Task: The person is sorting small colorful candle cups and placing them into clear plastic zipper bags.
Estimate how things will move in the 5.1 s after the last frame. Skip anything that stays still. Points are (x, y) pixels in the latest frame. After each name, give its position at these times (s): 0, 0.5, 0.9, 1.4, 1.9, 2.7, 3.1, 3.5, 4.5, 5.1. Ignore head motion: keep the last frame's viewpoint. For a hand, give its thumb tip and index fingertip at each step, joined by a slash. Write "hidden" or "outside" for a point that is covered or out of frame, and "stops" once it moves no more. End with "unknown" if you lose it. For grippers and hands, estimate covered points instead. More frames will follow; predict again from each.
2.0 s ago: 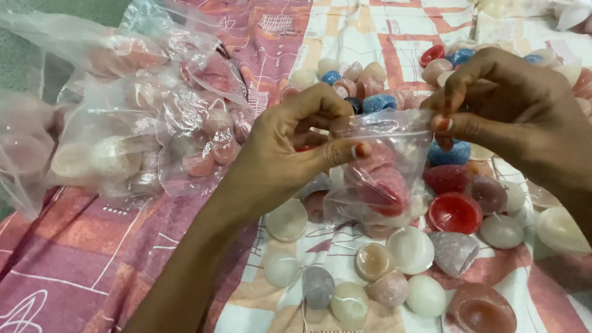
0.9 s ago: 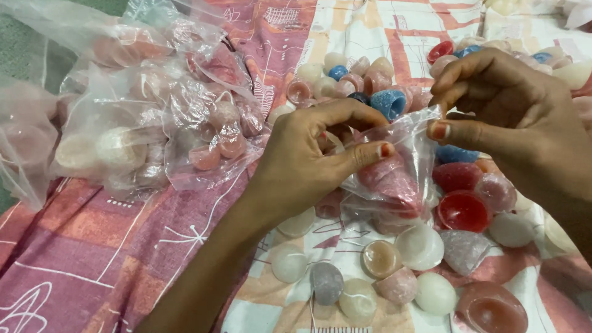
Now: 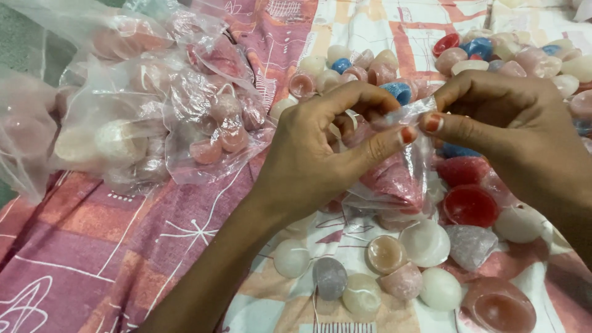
small zipper bag of red and pink candle cups: (390, 168) (388, 167) (385, 170) (380, 172) (384, 174) (385, 144) (380, 159) (385, 157) (388, 164) (393, 151)
left hand: (405, 144)/(395, 114) (398, 142)/(390, 122) (393, 140)/(387, 126) (397, 140)/(380, 134) (402, 139)/(391, 133) (364, 128)/(360, 112) (373, 128)/(364, 117) (372, 130)/(367, 119) (392, 134)/(383, 122) (378, 114)/(358, 120)
right hand: (438, 124)/(431, 114) (427, 126)/(424, 122) (420, 129)/(421, 128) (418, 128)/(418, 128) (422, 132)/(417, 127) (444, 92)/(442, 92) (403, 126)/(401, 119) (411, 120)/(408, 120) (411, 138)/(412, 125) (427, 113)/(424, 108)

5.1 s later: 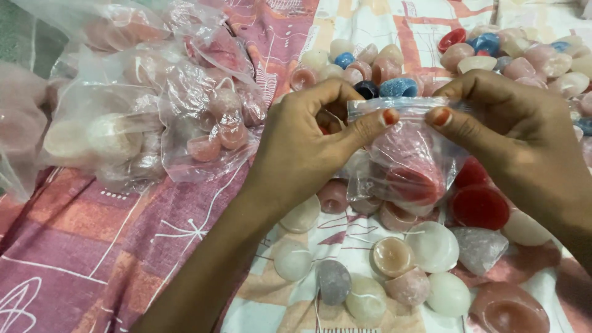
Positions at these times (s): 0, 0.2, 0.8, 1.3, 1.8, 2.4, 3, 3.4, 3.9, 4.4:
small zipper bag of red and pink candle cups: (405, 157) (409, 148) (406, 151) (401, 168) (400, 170) (402, 163) (139, 3) stops
left hand: (390, 119)/(368, 124) (376, 109)/(364, 116) (380, 114)/(367, 117) (392, 131)/(388, 127) (405, 147)/(391, 125) (391, 128)/(390, 131) (284, 51)/(266, 16) (354, 145)/(346, 107) (362, 154)/(355, 156) (345, 140)/(336, 104)
right hand: (439, 118)/(435, 113) (446, 113)/(443, 112) (443, 115)/(440, 110) (431, 139)/(425, 126) (430, 142)/(424, 132) (460, 101)/(443, 102) (512, 56)/(492, 58) (437, 127)/(426, 88) (396, 199)/(363, 163) (483, 119)/(453, 125)

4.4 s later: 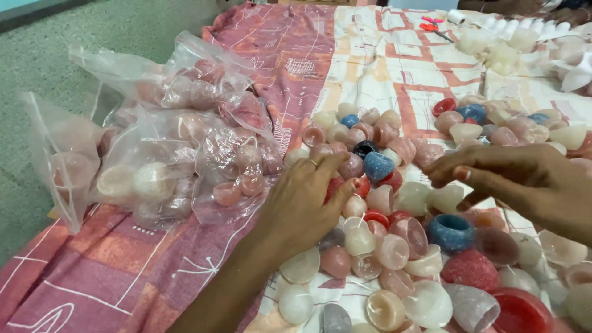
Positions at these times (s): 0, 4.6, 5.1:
left hand: (349, 185)/(341, 156) (327, 171)/(324, 173) (327, 172)/(323, 175)

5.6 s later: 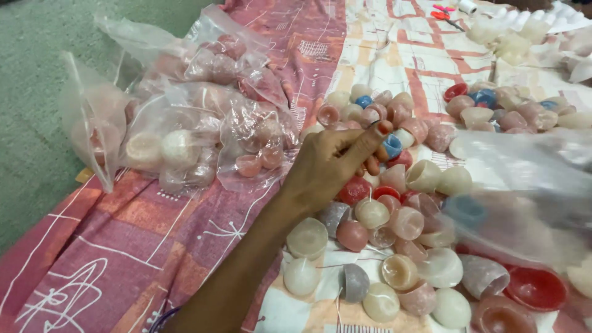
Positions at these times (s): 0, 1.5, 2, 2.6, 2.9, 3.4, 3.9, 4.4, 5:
larger clear zipper bag: hidden (364, 131) (361, 141) (356, 147) (353, 149) (374, 138) (369, 152) (370, 206) (378, 199)
left hand: (384, 133)/(380, 163) (421, 165)/(391, 146) (410, 185)/(389, 176) (399, 179)/(385, 177) (396, 173)/(381, 170) (381, 150)/(369, 151) (449, 225)/(439, 130) (412, 285)/(445, 147) (408, 257)/(433, 149)

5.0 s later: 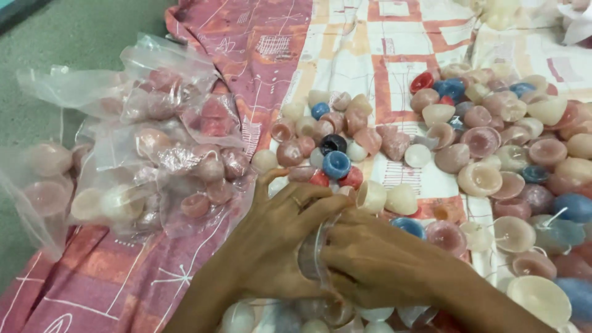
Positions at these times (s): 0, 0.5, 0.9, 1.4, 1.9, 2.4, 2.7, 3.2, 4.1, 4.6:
larger clear zipper bag: (310, 245) (302, 248) (307, 260) (284, 261) (294, 271) (210, 262) (42, 294) (40, 312) (230, 279) (192, 298)
large white candle cup: (369, 299) (369, 299) (369, 299) (369, 299) (394, 299) (252, 309) (105, 318) (109, 330) hidden hidden
round white candle cup: (238, 319) (238, 319) (238, 319) (238, 319) (238, 319) (238, 319) (238, 319) outside hidden hidden
left hand: (337, 301)/(348, 199) (329, 294)/(334, 200) (328, 320)/(336, 204) outside/(291, 200) outside/(292, 201) (250, 284)/(219, 186) outside/(46, 181) outside/(26, 196) (188, 267)/(221, 211) (155, 314)/(182, 256)
right hand: (335, 283)/(328, 270) (321, 283)/(312, 271) (338, 304)/(335, 290) (413, 307)/(391, 274) outside/(409, 298) (376, 259)/(365, 219) outside/(227, 301) outside (310, 147)/(300, 121) (254, 247)/(244, 225)

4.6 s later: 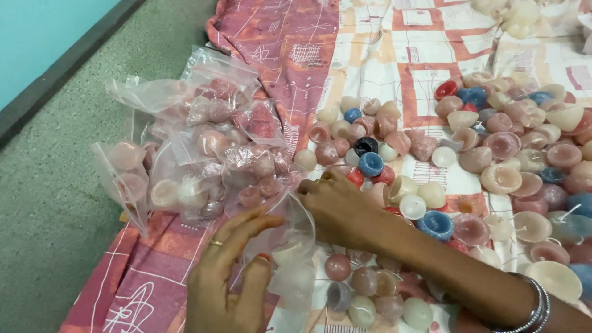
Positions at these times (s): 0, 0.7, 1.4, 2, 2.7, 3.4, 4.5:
larger clear zipper bag: (282, 250) (312, 238) (321, 245) (327, 236) (312, 243) (297, 234) (305, 246)
cream dome candle cup: (431, 194) (431, 194) (431, 182) (431, 167) (314, 232) (289, 224) hidden
left hand: (259, 259)/(274, 222) (284, 241)/(297, 196) (287, 245)/(297, 201) (308, 240)/(317, 194) (281, 247)/(283, 195) (278, 232)/(275, 193) (282, 200)/(279, 171)
right hand: (308, 225)/(299, 208) (352, 271)/(345, 232) (424, 196)/(410, 165) (442, 203)/(437, 165) (435, 193)/(429, 168) (419, 263)/(412, 230) (338, 292)/(339, 268)

